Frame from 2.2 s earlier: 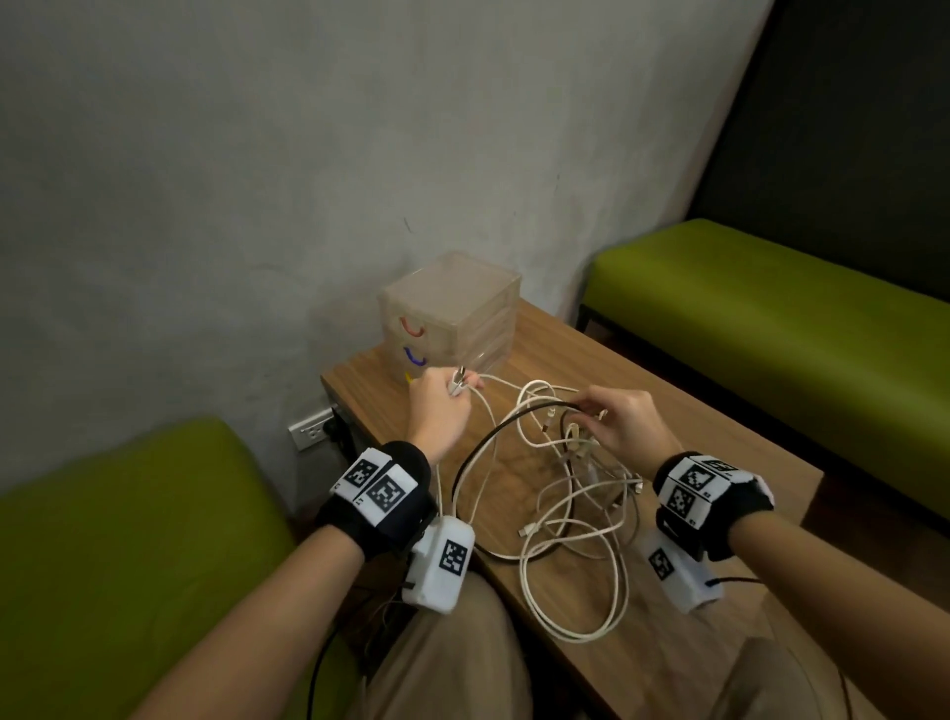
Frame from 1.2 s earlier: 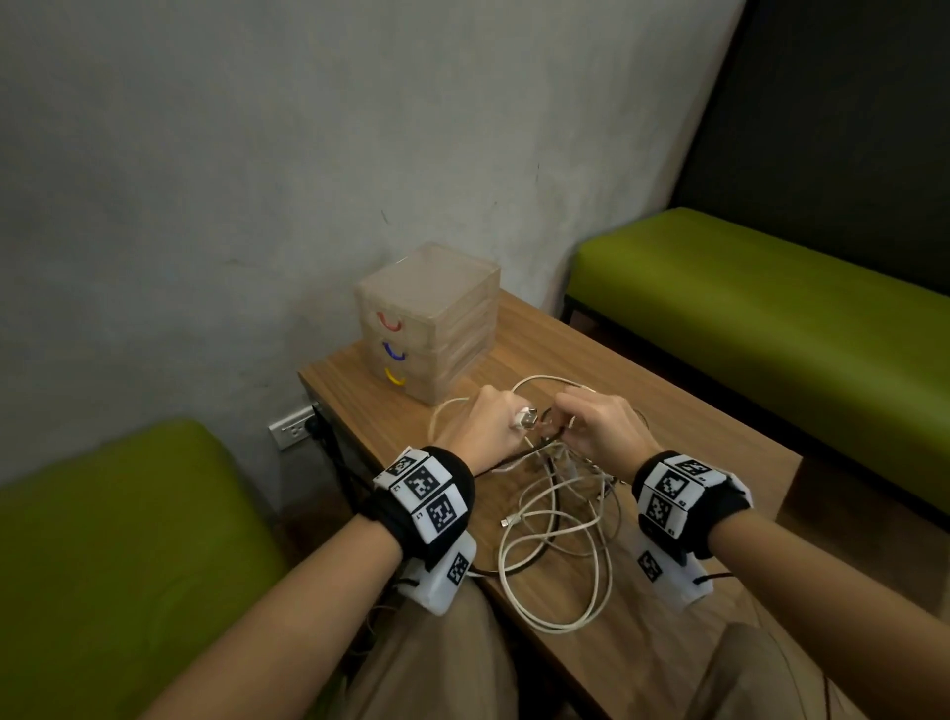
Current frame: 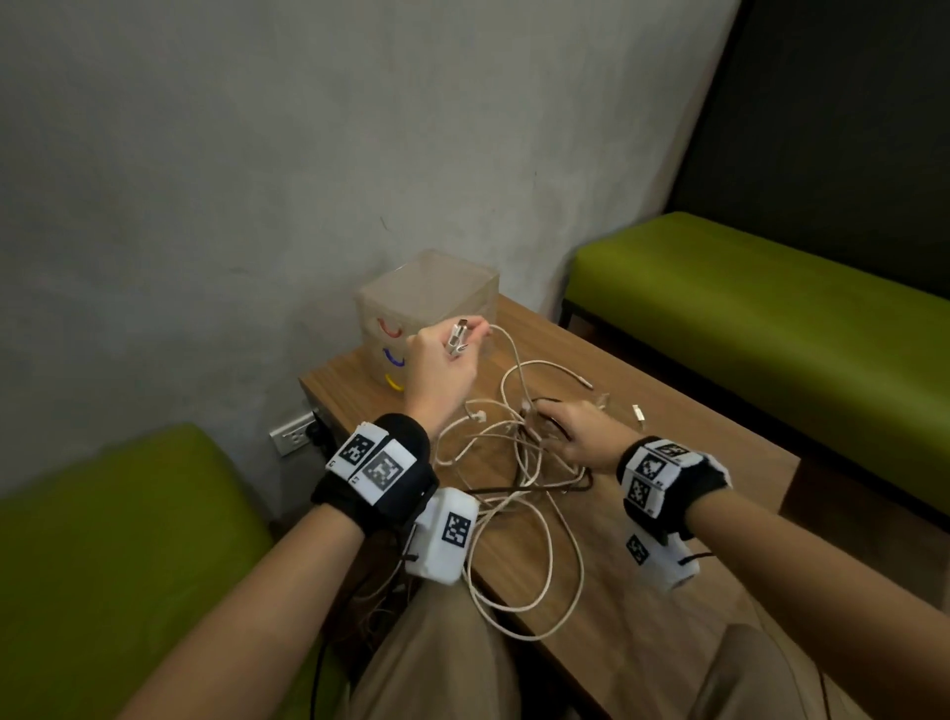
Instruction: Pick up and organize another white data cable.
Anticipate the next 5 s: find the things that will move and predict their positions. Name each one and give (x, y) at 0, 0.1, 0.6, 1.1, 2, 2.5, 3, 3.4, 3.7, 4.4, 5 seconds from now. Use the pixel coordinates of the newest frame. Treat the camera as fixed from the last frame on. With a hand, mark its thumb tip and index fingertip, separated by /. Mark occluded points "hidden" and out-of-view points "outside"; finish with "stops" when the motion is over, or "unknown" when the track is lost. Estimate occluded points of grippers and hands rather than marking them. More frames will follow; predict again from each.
bunch of white data cables: (459, 338) (427, 316) (390, 281) (428, 318) (428, 362) (432, 426) (487, 480) (486, 469) (432, 418) (399, 377) (324, 280)
black cable: (534, 475) (549, 483) (571, 508) (533, 517) stops
left hand: (479, 324)/(484, 322) (454, 299)/(456, 296) (413, 260)/(423, 261) (466, 309)/(472, 306) (464, 356)/(468, 365) (462, 428)/(443, 423) (505, 483)/(516, 466) (505, 470)/(524, 437) (460, 397)/(465, 380) (424, 344)/(436, 358) (355, 253)/(369, 271)
right hand: (538, 441)/(531, 421) (552, 443)/(549, 423) (604, 432)/(595, 421) (492, 328)/(480, 342) (497, 310)/(493, 291) (483, 506)/(480, 455) (505, 455)/(499, 431) (500, 454)/(505, 430) (513, 452)/(515, 449) (462, 423)/(467, 396) (478, 432)/(486, 432)

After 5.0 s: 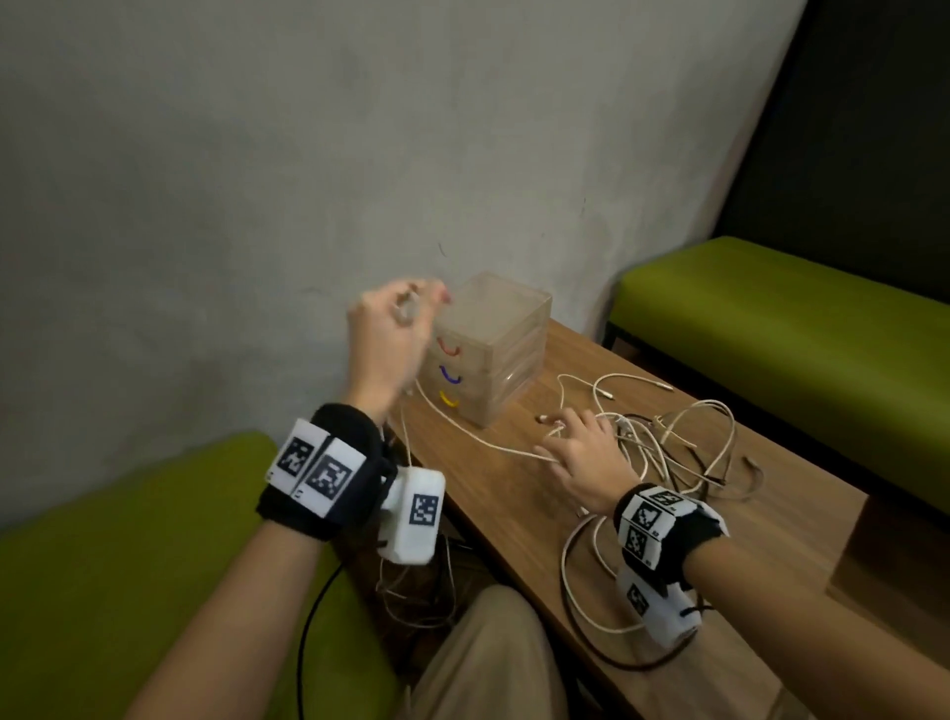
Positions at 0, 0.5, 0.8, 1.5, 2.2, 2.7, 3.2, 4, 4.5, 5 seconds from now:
bunch of white data cables: (407, 304) (521, 442) (431, 389) (377, 385) (495, 485) (388, 442) (342, 418) (295, 327) (365, 265) (461, 365)
left hand: (435, 280)/(446, 297) (545, 445)/(517, 459) (471, 374)/(451, 420) (392, 378)/(372, 408) (496, 491)/(488, 484) (399, 458)/(373, 472) (363, 429)/(332, 433) (320, 298)/(312, 347) (391, 223)/(388, 279) (497, 355)/(482, 380)
right hand: (534, 450)/(539, 451) (535, 418)/(555, 445) (554, 475)/(559, 433) (536, 455)/(541, 470) (521, 462)/(507, 444) (550, 467)/(560, 474) (577, 460)/(588, 464) (423, 468)/(400, 454) (420, 501)/(430, 513) (434, 492)/(435, 485)

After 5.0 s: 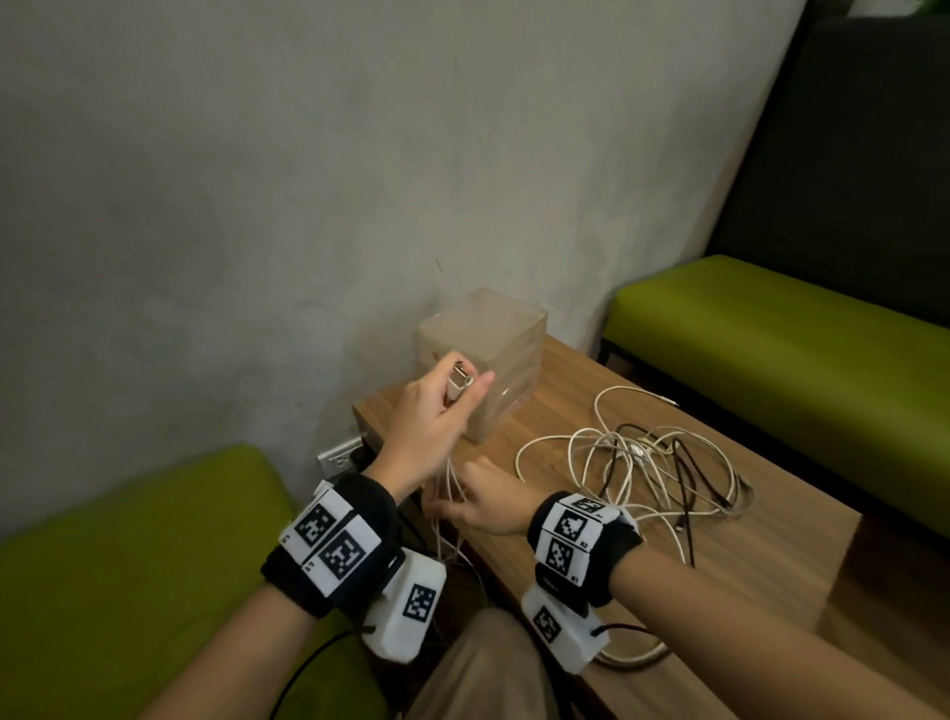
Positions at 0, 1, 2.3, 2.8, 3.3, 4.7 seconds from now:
bunch of white data cables: (457, 382) (469, 397) (470, 399) (414, 370) (388, 353) (391, 380)
white data cable: (579, 445) (557, 449) (523, 495) (488, 438) (465, 466) (489, 429)
left hand: (494, 372)/(478, 397) (482, 393)/(482, 413) (504, 380)/(494, 399) (425, 349)/(443, 369) (413, 329)/(416, 367) (418, 355)/(411, 396)
right hand: (428, 509)/(429, 502) (560, 464)/(564, 467) (492, 415)/(496, 421) (492, 444)/(496, 466) (477, 462)/(496, 496) (526, 440)/(549, 465)

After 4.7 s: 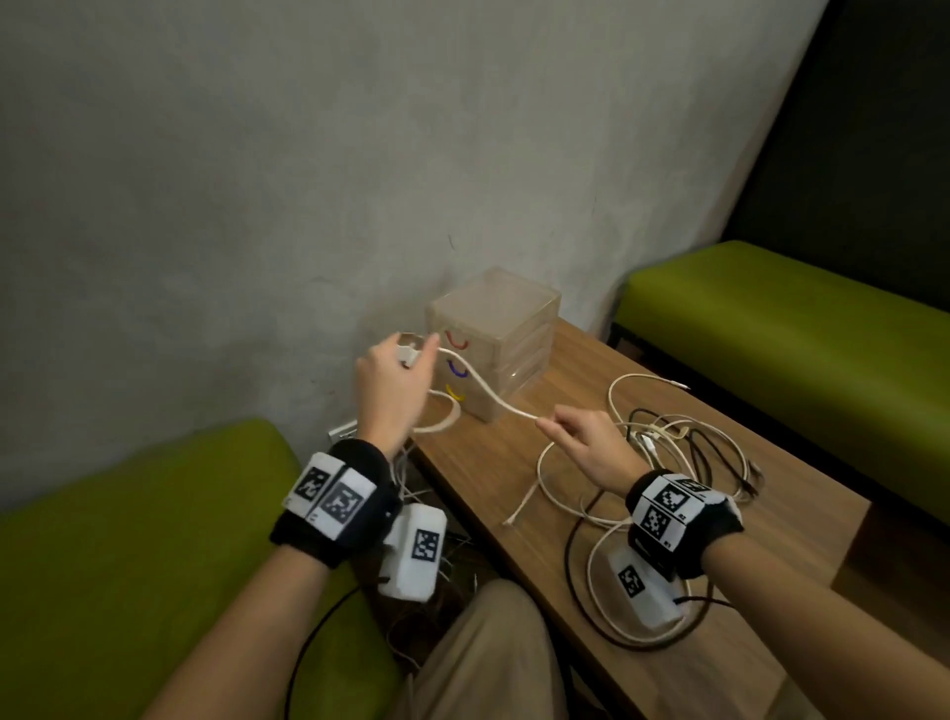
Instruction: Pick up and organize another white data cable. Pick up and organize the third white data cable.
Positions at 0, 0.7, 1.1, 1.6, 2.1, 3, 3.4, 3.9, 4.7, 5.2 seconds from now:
bunch of white data cables: (407, 355) (396, 358) (420, 366) (383, 319) (474, 380) (509, 377) (508, 380) (474, 364) (472, 352) (453, 355)
white data cable: (505, 404) (433, 478) hidden hidden hidden hidden hidden hidden hidden hidden
long white data cable: (601, 520) (601, 520) (601, 520) (601, 520) (601, 520) (601, 520) (601, 434) (543, 425) (526, 495) (527, 509)
left hand: (434, 331)/(426, 371) (419, 336)/(408, 376) (441, 357)/(439, 377) (402, 308)/(408, 321) (494, 370)/(497, 385) (526, 371)/(528, 392) (524, 372)/(528, 387) (494, 345)/(500, 362) (489, 337)/(496, 360) (469, 330)/(480, 366)
right hand: (538, 419)/(561, 443) (426, 491)/(431, 528) (443, 455)/(434, 379) (438, 491)/(443, 475) (599, 421)/(583, 421) (629, 400)/(633, 399) (611, 379)/(616, 390) (540, 460)/(549, 470) (477, 427)/(476, 438) (479, 454)/(483, 453)

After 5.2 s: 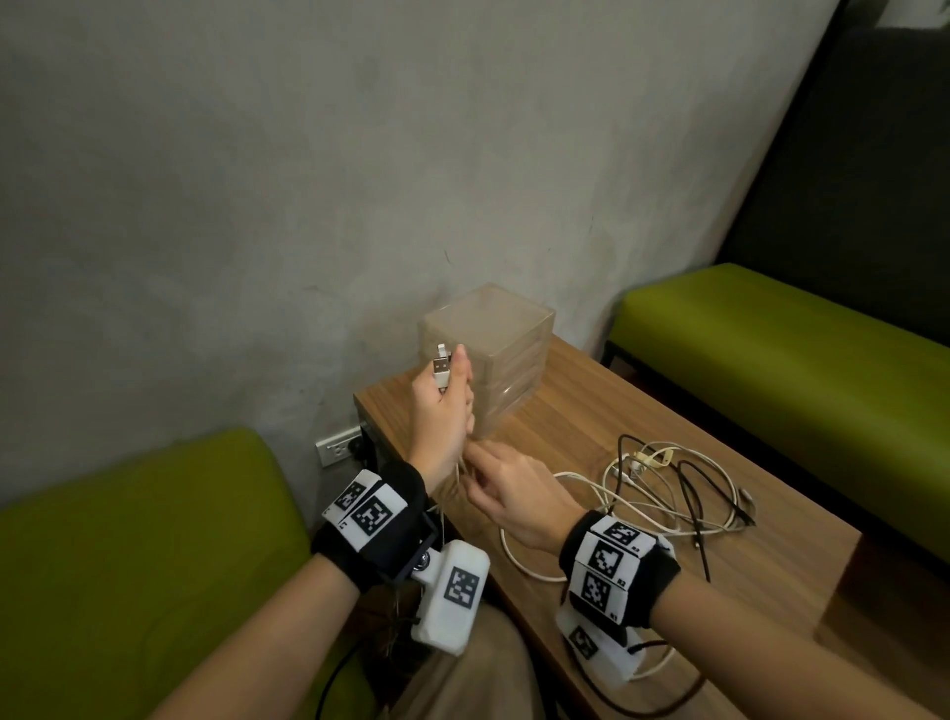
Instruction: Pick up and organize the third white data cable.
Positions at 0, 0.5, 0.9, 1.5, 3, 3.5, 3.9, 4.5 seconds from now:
bunch of white data cables: (442, 371) (506, 432) (442, 385) (496, 431) (467, 445) (363, 402) (455, 432) (415, 380)
long white data cable: (508, 546) (509, 523) (540, 431) (519, 415) (507, 508) (499, 458) (516, 443) (423, 516)
left hand: (460, 347)/(469, 384) (542, 439)/(507, 461) (462, 376)/(461, 401) (538, 419)/(531, 434) (495, 447)/(482, 476) (392, 409)/(360, 434) (476, 431)/(480, 420) (442, 356)/(447, 396)
right hand: (465, 474)/(471, 472) (518, 446)/(508, 451) (528, 444)/(543, 465) (516, 423)/(510, 437) (479, 467)/(471, 460) (551, 478)/(550, 485) (524, 460)/(530, 479) (403, 481)/(399, 453)

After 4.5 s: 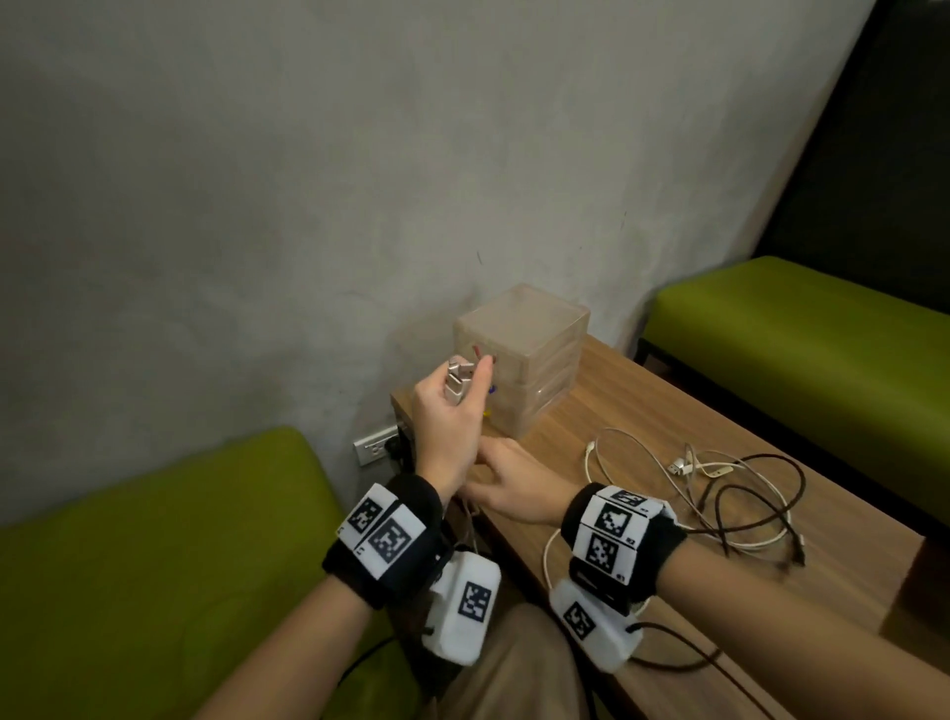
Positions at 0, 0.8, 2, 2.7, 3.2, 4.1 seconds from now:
bunch of white data cables: (459, 380) (485, 378) (497, 375) (541, 425) (409, 357) (468, 376)
thin white data cable: (690, 478) (656, 468) (621, 477) (588, 471) (575, 424) (549, 414)
left hand: (483, 356)/(490, 396) (510, 357)/(516, 384) (524, 357)/(526, 395) (572, 417)/(545, 443) (422, 339)/(425, 371) (482, 358)/(500, 364)
right hand: (446, 478)/(441, 452) (572, 481)/(593, 465) (517, 433)/(510, 452) (559, 423)/(574, 440) (608, 454)/(614, 480) (552, 448)/(551, 450)

